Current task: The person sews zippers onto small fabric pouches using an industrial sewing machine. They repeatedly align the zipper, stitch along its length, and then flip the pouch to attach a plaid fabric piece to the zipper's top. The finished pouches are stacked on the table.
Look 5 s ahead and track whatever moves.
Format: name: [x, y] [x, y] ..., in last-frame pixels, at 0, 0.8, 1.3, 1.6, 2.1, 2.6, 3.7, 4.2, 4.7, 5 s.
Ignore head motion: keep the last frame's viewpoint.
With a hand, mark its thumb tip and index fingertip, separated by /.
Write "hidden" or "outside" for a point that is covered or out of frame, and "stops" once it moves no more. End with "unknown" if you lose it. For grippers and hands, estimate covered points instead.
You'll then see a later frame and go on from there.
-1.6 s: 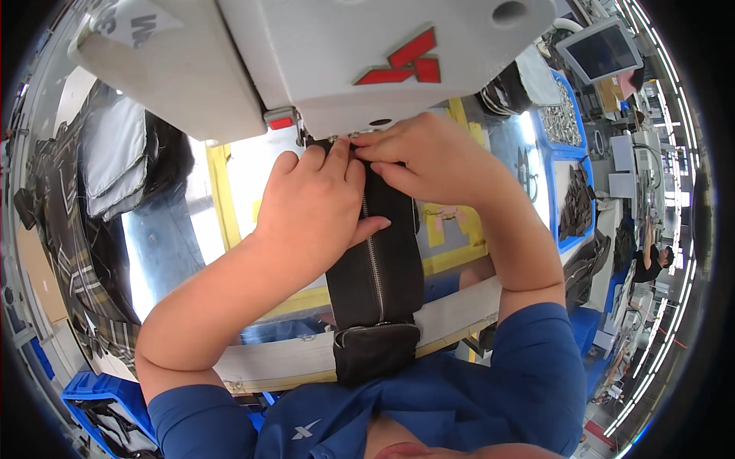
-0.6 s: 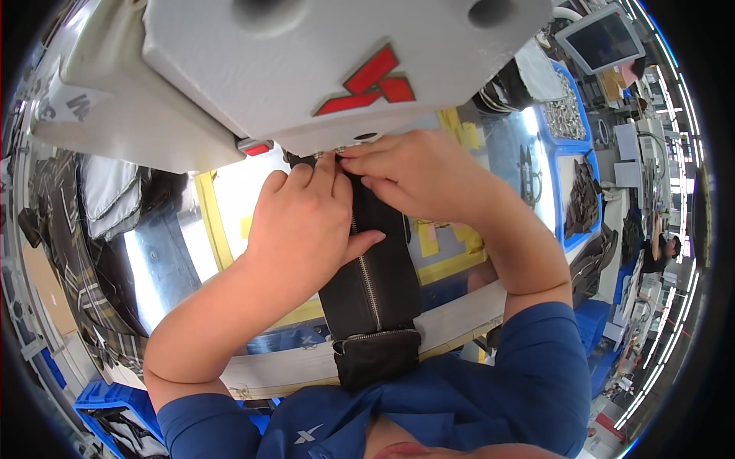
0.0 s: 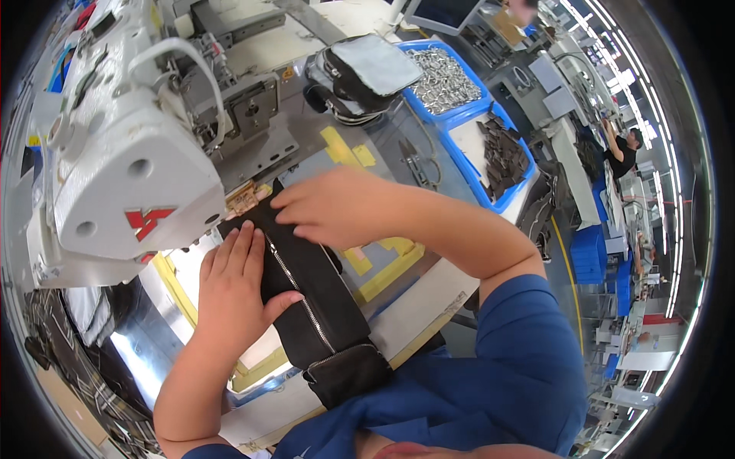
black zippered bag panel: [312, 310] [309, 307] [316, 306] [313, 304] [315, 305] [315, 305] [312, 302] [311, 302] [309, 301] [294, 311]
metal ring with fabric tab: hidden hidden [441, 58] [338, 112] [272, 226] [261, 227] hidden hidden hidden hidden
left hand: [294, 297]/[254, 234] [284, 286]/[262, 247] [289, 284]/[268, 243] [289, 283]/[266, 240] [293, 285]/[271, 236] [293, 285]/[262, 235] [287, 275]/[262, 229] [279, 275]/[259, 232] [276, 272]/[254, 232] [255, 266]/[233, 236]
right hand: [301, 220]/[292, 213] [422, 85]/[423, 80] [439, 59]/[440, 58] [349, 112]/[338, 101] [278, 216]/[272, 212] [275, 225]/[268, 217] [288, 224]/[266, 209] [285, 225]/[267, 211] [282, 224]/[266, 211] [258, 228]/[252, 222]

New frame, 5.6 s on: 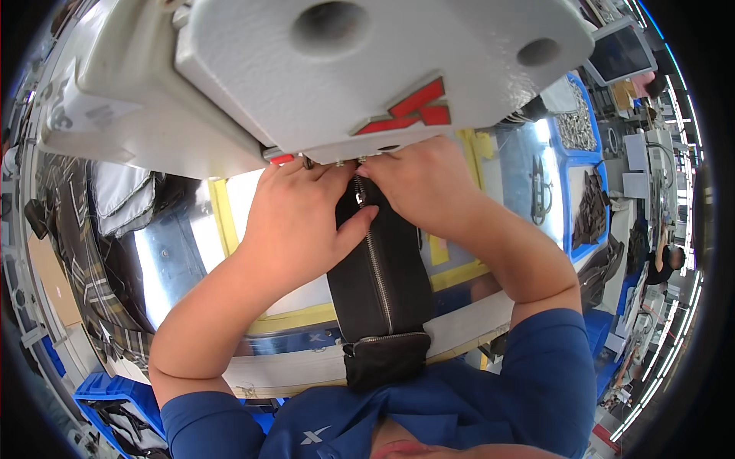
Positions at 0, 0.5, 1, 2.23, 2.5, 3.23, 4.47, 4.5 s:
left hand: [362, 214]/[350, 168] [379, 240]/[352, 167] [386, 267]/[344, 168] [386, 261]/[344, 160] [384, 263]/[344, 156] [378, 256]/[342, 161] stops
right hand: [377, 176]/[372, 169] [366, 209]/[368, 160] [370, 207]/[370, 159] [374, 197]/[371, 154] [372, 204]/[370, 154] [372, 200]/[369, 156] [378, 202]/[378, 189] [379, 202]/[379, 190]

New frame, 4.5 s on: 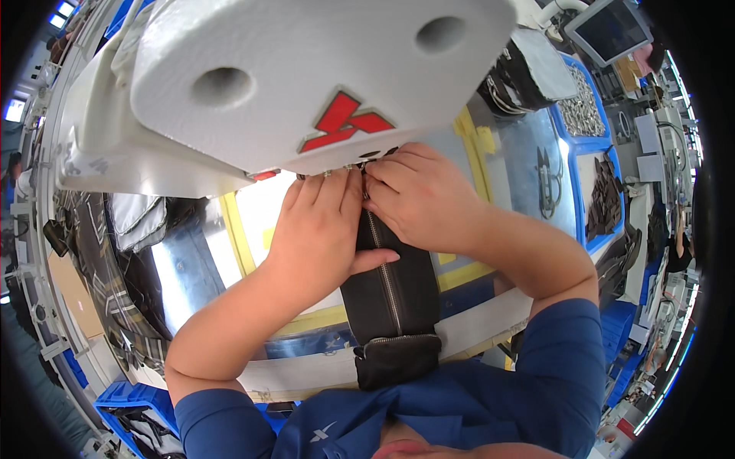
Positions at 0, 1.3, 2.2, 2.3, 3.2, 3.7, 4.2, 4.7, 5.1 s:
small black pouch with gray lining: [543, 68] [391, 265] [385, 264] [387, 266] [381, 274] [375, 257] [355, 216] [355, 212] [345, 206]
left hand: [386, 256]/[360, 167] [354, 226]/[346, 189] [337, 222]/[336, 208] [342, 227]/[339, 209] [346, 230]/[347, 222] [330, 200]/[319, 201] [313, 163]/[297, 149] [304, 165]/[299, 149] [296, 161]/[293, 142]
right hand: [381, 205]/[381, 193] [408, 214]/[409, 188] [381, 218]/[375, 206] [379, 221]/[376, 209] [375, 228]/[372, 217] [367, 190]/[370, 186] [363, 150]/[374, 149] [367, 147]/[375, 144] [357, 145]/[368, 143]

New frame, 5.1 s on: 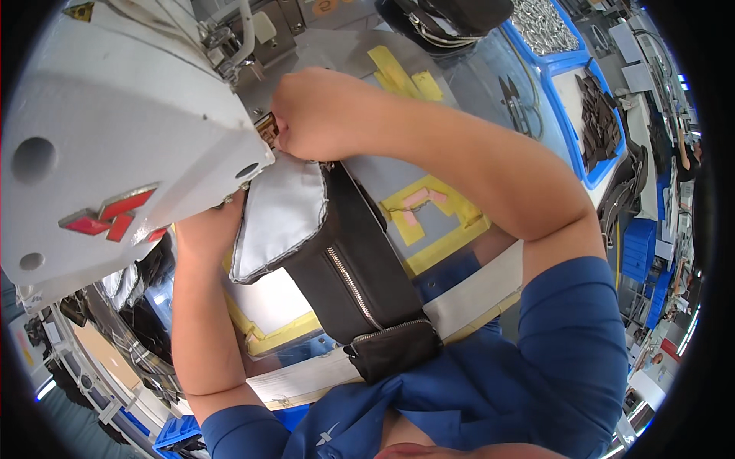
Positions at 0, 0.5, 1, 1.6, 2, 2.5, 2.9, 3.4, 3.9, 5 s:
small black pouch with gray lining: [281, 215] [297, 206] [314, 203] [318, 200] [325, 196] [329, 196] [328, 193] [314, 194] [314, 196] [307, 180]
left hand: [239, 176]/[229, 159] [244, 174]/[235, 153] [251, 178]/[241, 161] [255, 176]/[244, 161] [252, 177]/[241, 164] [282, 269]/[274, 206] [291, 251]/[316, 192] [280, 256]/[306, 199] [282, 260]/[303, 205] [299, 268]/[314, 205]
right hand: [288, 141]/[301, 134] [298, 137]/[307, 127] [302, 131]/[317, 123] [305, 126]/[318, 122] [305, 128]/[318, 121] [307, 130]/[320, 121] [307, 126]/[317, 121] [296, 137]/[303, 130] [300, 138]/[309, 130] [309, 132]/[318, 126]

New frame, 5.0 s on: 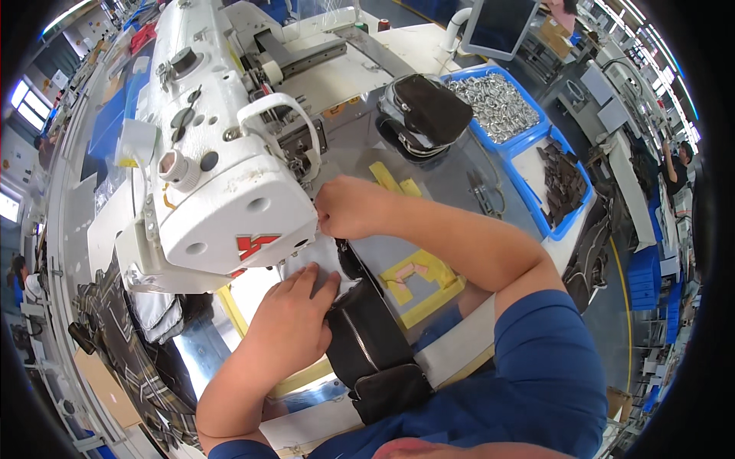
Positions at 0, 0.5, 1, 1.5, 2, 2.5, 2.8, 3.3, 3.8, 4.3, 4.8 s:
black zippered bag panel: [361, 337] [366, 331] [358, 306] [381, 290] hidden [638, 309] [582, 299] hidden hidden hidden hidden
small black pouch with gray lining: [324, 264] [324, 256] [324, 242] [339, 155] [609, 220] [691, 264] [615, 260] hidden hidden hidden hidden
zipper panel with plaid ends: [132, 361] [132, 361] [132, 361] [132, 361] [132, 361] [132, 361] [132, 361] [132, 361] [154, 382] [263, 428] [365, 361]
left hand: [320, 325]/[333, 277] [328, 323]/[337, 275] [319, 294]/[321, 277] [293, 282]/[273, 252] [315, 264]/[310, 243] [312, 267]/[306, 247] [331, 272]/[323, 251] [282, 319]/[268, 307] [130, 360]/[129, 361] [235, 400]/[236, 397] [339, 313]/[327, 275]
right hand: [329, 225]/[335, 220] [331, 223]/[339, 218] [353, 221]/[344, 211] [441, 221]/[437, 202] unknown

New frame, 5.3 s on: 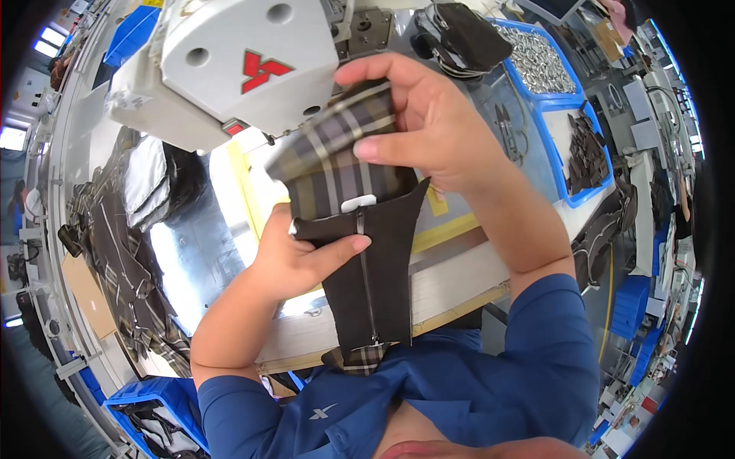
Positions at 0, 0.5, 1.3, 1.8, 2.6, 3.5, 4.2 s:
zipper panel with plaid ends: [365, 247] [393, 256] [382, 266] [373, 269] [357, 279] [353, 284] [330, 292]
left hand: [363, 241]/[358, 207] [364, 271]/[365, 241] [332, 280]/[351, 275] [325, 281]/[348, 285] [321, 288]/[339, 292] [328, 282]/[329, 289] [308, 294]/[297, 283]
right hand: [355, 160]/[329, 87] [373, 238]/[328, 180] [356, 249]/[324, 202] [342, 249]/[327, 215] [371, 238]/[359, 226] [374, 267]/[359, 250] [371, 278]/[368, 273]

